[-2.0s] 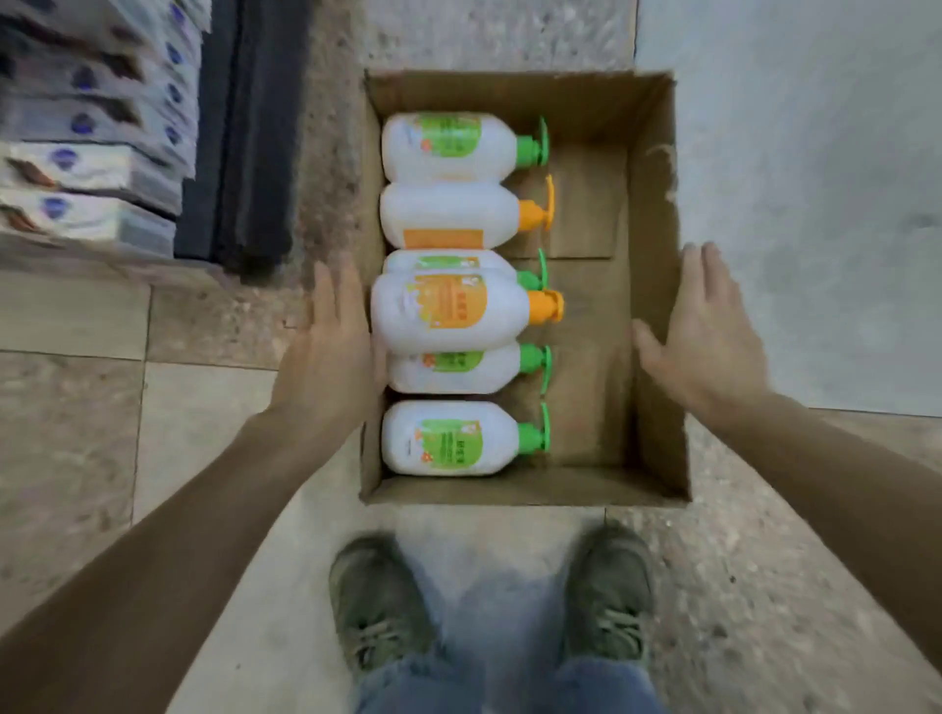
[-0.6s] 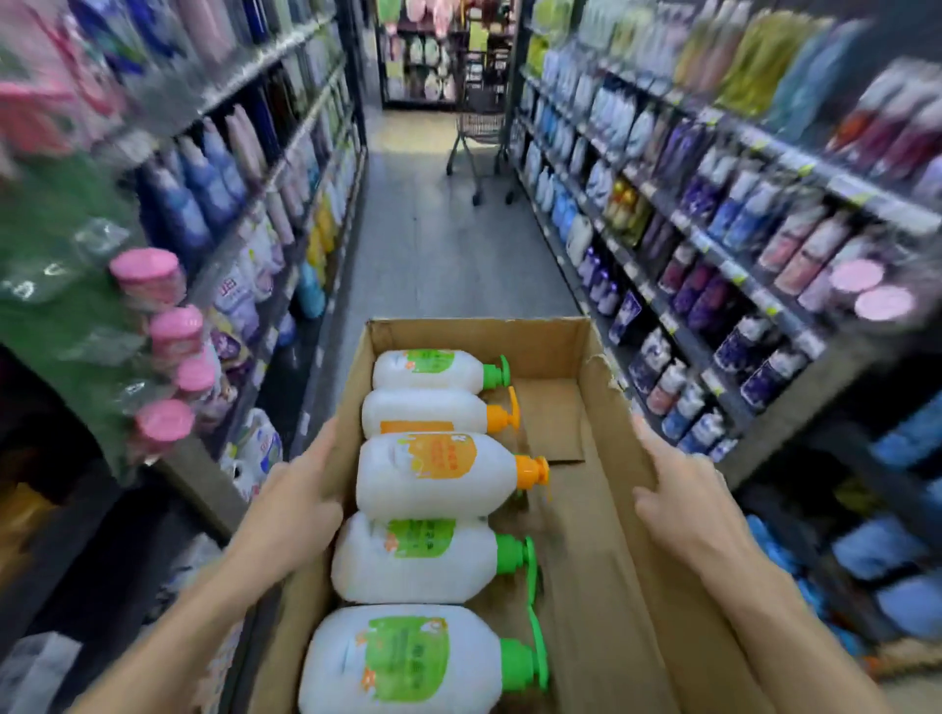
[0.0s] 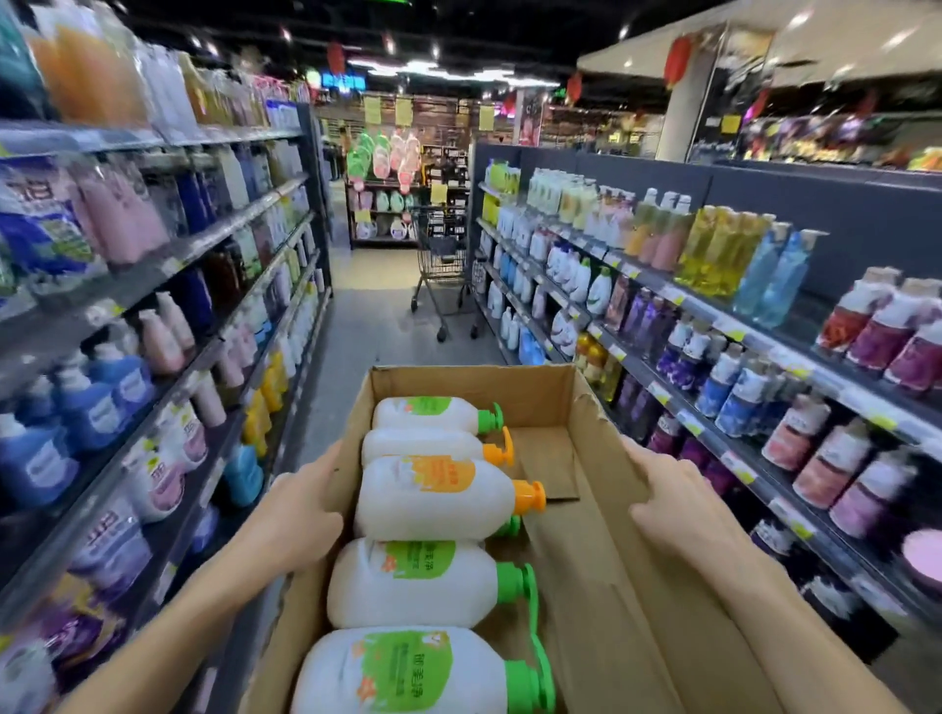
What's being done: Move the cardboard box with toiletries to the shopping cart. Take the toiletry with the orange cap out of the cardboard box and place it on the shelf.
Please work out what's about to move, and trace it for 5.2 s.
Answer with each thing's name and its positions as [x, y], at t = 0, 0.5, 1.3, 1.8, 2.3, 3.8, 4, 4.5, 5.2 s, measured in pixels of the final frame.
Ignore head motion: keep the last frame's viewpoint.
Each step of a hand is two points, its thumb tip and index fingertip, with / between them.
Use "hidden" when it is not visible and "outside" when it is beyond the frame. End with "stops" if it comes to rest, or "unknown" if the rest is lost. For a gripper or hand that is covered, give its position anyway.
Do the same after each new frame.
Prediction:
open cardboard box: [493, 559] [478, 319] [459, 238] [459, 215] [458, 211] [454, 286] [453, 291] stops
white bottle with orange pump: [442, 498] [442, 498] [442, 498] [442, 498] [442, 498] [442, 498] [442, 498] [442, 498] [445, 258]
white bottle with orange pump: [430, 445] [430, 445] [430, 445] [430, 445] [430, 445] [430, 445] [430, 445] [430, 445] [442, 273]
right hand: [652, 506]/[597, 422] [549, 286]/[527, 256] [496, 218]/[485, 206] [487, 200]/[480, 193] [480, 198]/[475, 190] [466, 267]/[462, 258] [467, 270]/[465, 263] [456, 259]/[457, 260] [445, 265]/[452, 273]

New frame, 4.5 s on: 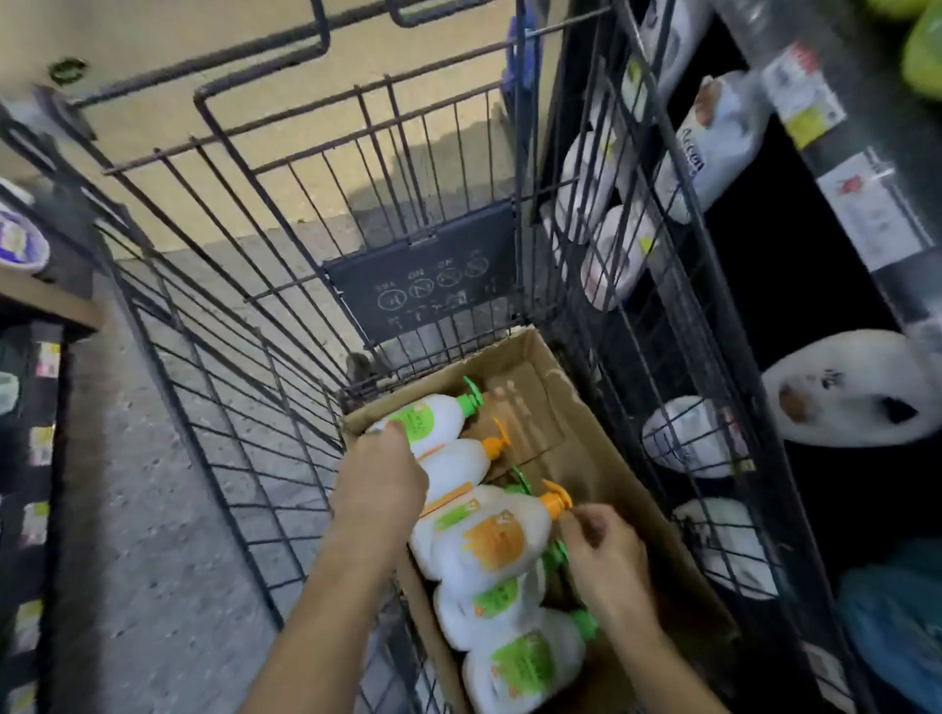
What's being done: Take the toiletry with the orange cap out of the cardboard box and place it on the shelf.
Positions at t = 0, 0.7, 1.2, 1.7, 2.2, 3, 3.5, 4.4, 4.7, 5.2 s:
white bottle with orange pump: [497, 540] [483, 532] [509, 590] hidden hidden hidden hidden hidden hidden hidden
white bottle with orange pump: [453, 468] [463, 473] [453, 489] hidden hidden hidden hidden hidden hidden hidden
left hand: [397, 452]/[395, 437] [467, 492]/[460, 442] [463, 532]/[464, 448] unknown
right hand: [562, 518]/[568, 518] [478, 508]/[526, 511] [493, 556]/[560, 560] unknown

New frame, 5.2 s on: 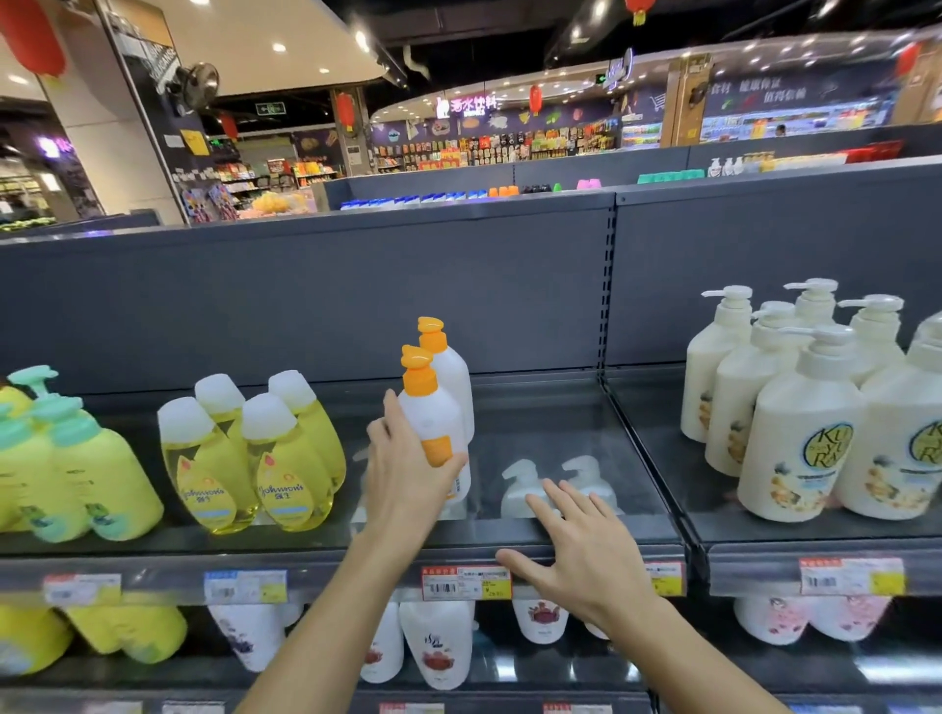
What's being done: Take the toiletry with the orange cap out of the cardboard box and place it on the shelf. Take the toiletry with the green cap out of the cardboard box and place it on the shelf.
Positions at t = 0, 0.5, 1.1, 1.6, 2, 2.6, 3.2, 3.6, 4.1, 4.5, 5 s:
white bottle with green pump: outside outside outside outside outside outside outside outside outside outside [527, 455]
white bottle with green pump: outside outside outside outside outside outside outside outside outside outside [709, 475]
left hand: [472, 456]/[399, 386] [468, 453]/[403, 381] [442, 482]/[368, 414] outside outside outside outside outside outside outside [644, 497]/[558, 395]
right hand: [501, 550]/[523, 489] [499, 550]/[523, 494] [455, 527]/[478, 470] outside outside outside outside outside outside outside [684, 485]/[705, 391]

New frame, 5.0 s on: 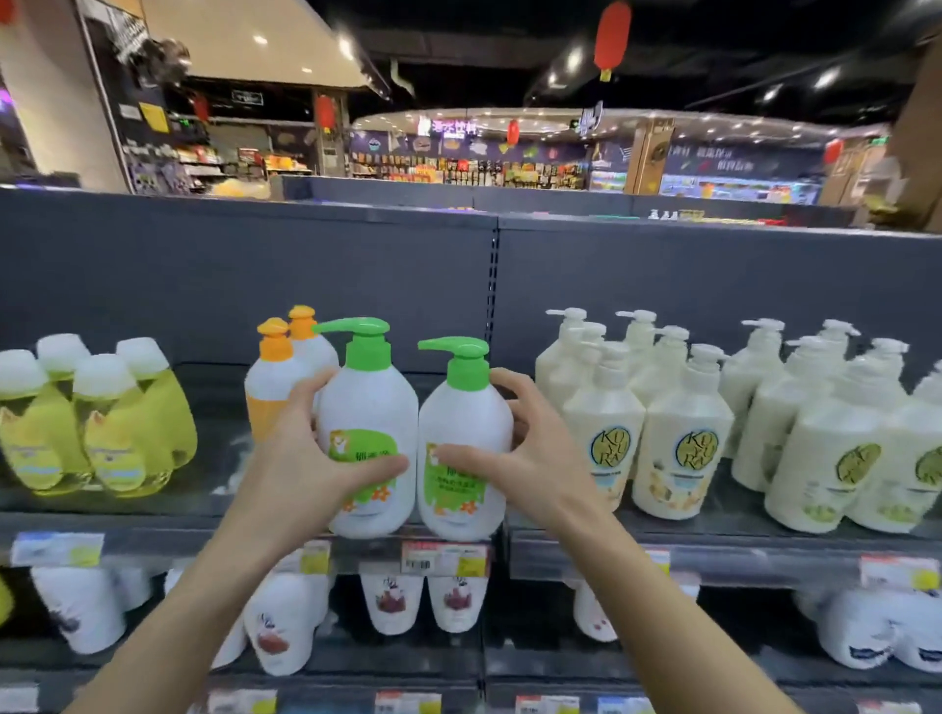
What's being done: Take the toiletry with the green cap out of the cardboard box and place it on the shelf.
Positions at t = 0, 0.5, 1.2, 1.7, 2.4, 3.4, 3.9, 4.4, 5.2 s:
white bottle with green pump: [367, 439] [376, 395] [359, 402] [375, 399] [378, 392] [379, 373] stops
white bottle with green pump: [464, 449] [442, 378] [439, 375] [440, 365] stops
left hand: [406, 464]/[349, 370] [409, 390]/[371, 329] [392, 397]/[353, 335] [401, 400]/[364, 343] [402, 401]/[347, 342] [342, 495]/[310, 449] outside outside outside
right hand: [439, 456]/[474, 379] [427, 391]/[449, 341] [429, 382]/[445, 336] [431, 475]/[482, 433] [425, 514]/[473, 456] [398, 506]/[432, 457] outside outside outside

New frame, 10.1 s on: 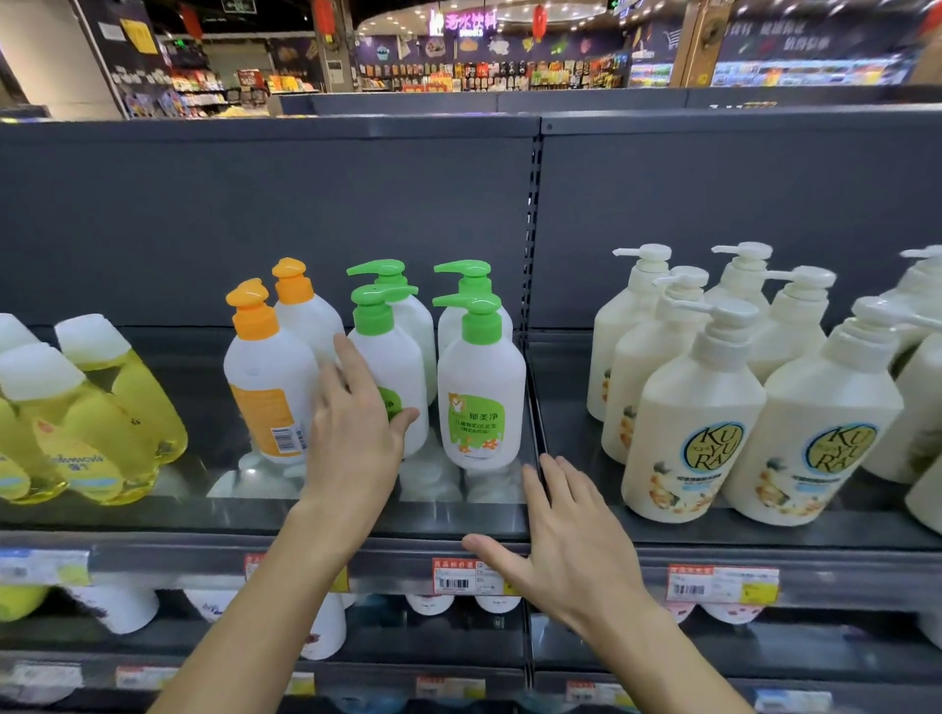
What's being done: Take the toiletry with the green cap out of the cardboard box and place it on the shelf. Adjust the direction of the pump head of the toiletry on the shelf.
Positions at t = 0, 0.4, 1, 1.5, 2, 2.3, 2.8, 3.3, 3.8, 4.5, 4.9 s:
white bottle with green pump: [469, 306] [469, 306] [469, 306] [469, 306] [469, 306] [469, 306] [469, 306] [469, 306] [473, 316] [469, 313] [445, 312]
left hand: [415, 408]/[335, 334] [409, 428]/[339, 356] [383, 491]/[373, 430] [408, 392]/[348, 332] [407, 375]/[361, 338] [404, 379]/[365, 332] [402, 375]/[360, 326] [371, 183]/[357, 133] [405, 314]/[397, 292] [393, 293]/[399, 257] [387, 347]/[382, 292]
right hand: [467, 530]/[530, 490] [472, 525]/[521, 447] [483, 443]/[525, 400] [454, 367]/[488, 369] [451, 356]/[479, 349] [455, 371]/[482, 351] [460, 370]/[479, 341] [473, 204]/[485, 207] [490, 304]/[484, 290] [487, 309]/[479, 278] [452, 357]/[460, 306]

